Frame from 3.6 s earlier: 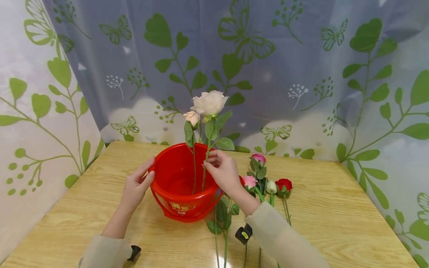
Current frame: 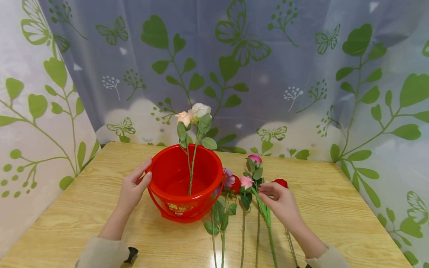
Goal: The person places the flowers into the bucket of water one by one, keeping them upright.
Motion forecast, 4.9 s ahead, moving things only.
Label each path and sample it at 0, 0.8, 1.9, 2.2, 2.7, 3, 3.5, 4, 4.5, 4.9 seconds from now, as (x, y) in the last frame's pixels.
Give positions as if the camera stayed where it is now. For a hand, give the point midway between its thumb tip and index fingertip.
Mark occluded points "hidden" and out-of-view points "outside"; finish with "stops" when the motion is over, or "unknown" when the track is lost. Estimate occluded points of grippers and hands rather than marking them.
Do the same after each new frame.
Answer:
red rose with bare stem: (281, 184) (281, 184) (281, 184) (281, 184) (281, 184) (281, 184) (283, 211) (283, 211) (289, 208) (290, 200)
right hand: (256, 188) (272, 196) (283, 203) (282, 206) (283, 209) (284, 210) (281, 214) (281, 214) (285, 210) (286, 203)

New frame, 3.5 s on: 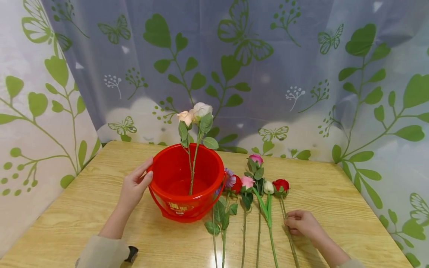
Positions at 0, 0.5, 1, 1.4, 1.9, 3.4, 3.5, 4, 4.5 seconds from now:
red rose with bare stem: (284, 211) (284, 211) (290, 208) (291, 200) (291, 190) (282, 158) (282, 155) (276, 145) (267, 139)
right hand: (282, 214) (282, 215) (287, 210) (287, 203) (285, 191) (276, 157) (276, 155) (273, 144) (262, 140)

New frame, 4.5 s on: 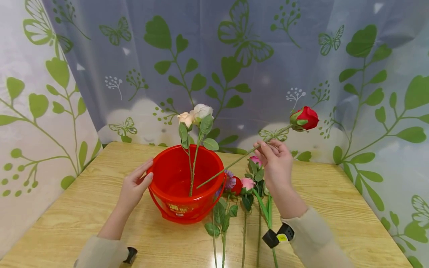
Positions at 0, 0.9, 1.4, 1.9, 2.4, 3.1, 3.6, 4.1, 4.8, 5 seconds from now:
red rose with bare stem: (267, 140) (238, 147) (229, 148) (221, 153) (219, 151) (206, 152) stops
right hand: (262, 141) (232, 152) (223, 156) (219, 157) (217, 155) (224, 158) (231, 168) (240, 178) (252, 188) (255, 191)

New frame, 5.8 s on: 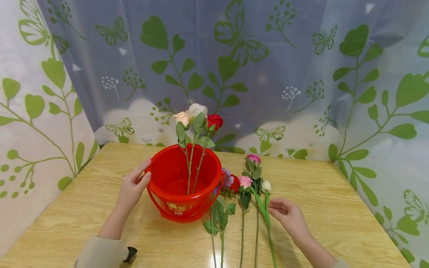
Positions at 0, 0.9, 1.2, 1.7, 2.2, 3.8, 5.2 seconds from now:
white tulip: (266, 214) (266, 214) (266, 214) (266, 214) (266, 214) (269, 215) (268, 183)
right hand: (266, 201) (267, 215) (267, 218) (267, 222) (266, 227) (268, 234) (264, 205)

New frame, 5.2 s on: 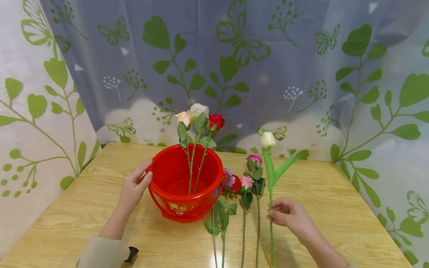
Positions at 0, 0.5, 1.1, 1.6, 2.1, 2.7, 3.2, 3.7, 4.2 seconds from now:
white tulip: (271, 184) (259, 171) (246, 152) (237, 132) (226, 116) (212, 130) (201, 144) (192, 151) (185, 154)
right hand: (266, 206) (255, 193) (241, 174) (232, 155) (219, 137) (206, 151) (199, 162) (193, 169) (188, 172)

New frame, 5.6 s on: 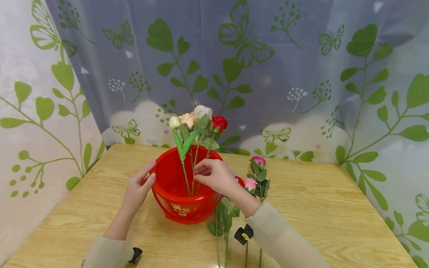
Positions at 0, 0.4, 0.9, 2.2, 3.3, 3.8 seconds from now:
right hand: (195, 172) (206, 173) (226, 179) (261, 194) (261, 204) (259, 205)

